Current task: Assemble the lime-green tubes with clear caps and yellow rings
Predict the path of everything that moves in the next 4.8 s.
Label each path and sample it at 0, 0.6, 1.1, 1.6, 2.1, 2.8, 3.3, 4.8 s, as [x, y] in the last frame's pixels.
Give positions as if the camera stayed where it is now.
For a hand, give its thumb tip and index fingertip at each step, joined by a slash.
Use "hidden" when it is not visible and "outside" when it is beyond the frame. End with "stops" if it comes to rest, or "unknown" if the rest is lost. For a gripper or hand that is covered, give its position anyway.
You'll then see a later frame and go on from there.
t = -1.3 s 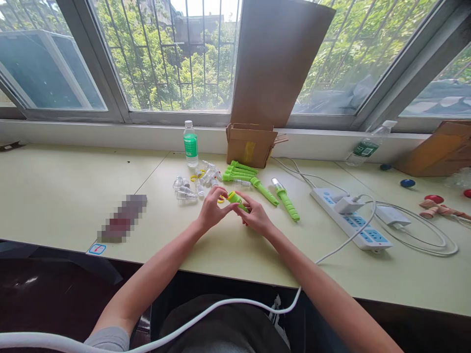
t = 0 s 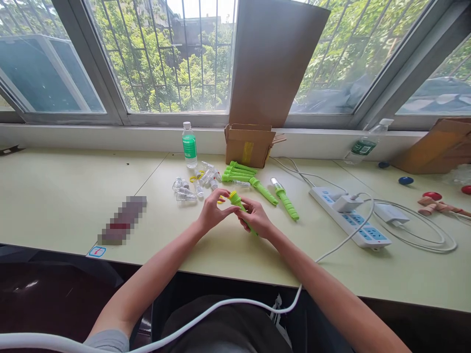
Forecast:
lime-green tube: [244, 213] [246, 214] [242, 211] [236, 203] [238, 212] stops
left hand: [239, 210]/[230, 198] [237, 208]/[230, 199] [235, 204]/[226, 198] [231, 202]/[223, 196] [232, 202]/[224, 195] [233, 202]/[225, 195] [231, 201]/[223, 195] [235, 206]/[223, 196]
right hand: [236, 209]/[231, 198] [238, 210]/[232, 205] [235, 208]/[230, 206] [232, 205]/[227, 203] [235, 205]/[231, 210] [236, 203]/[234, 211] [233, 204]/[232, 212] [236, 203]/[239, 218]

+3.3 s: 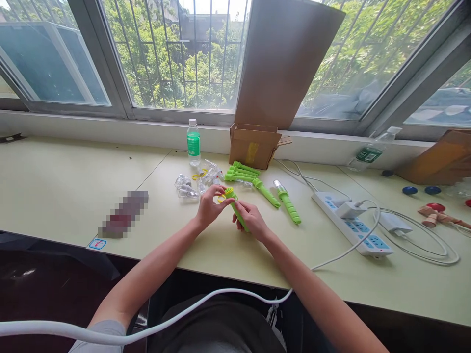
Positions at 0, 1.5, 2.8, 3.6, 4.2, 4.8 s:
right hand: [236, 204]/[234, 213] [239, 203]/[241, 219] [239, 205]/[238, 217] [240, 205]/[231, 210] stops

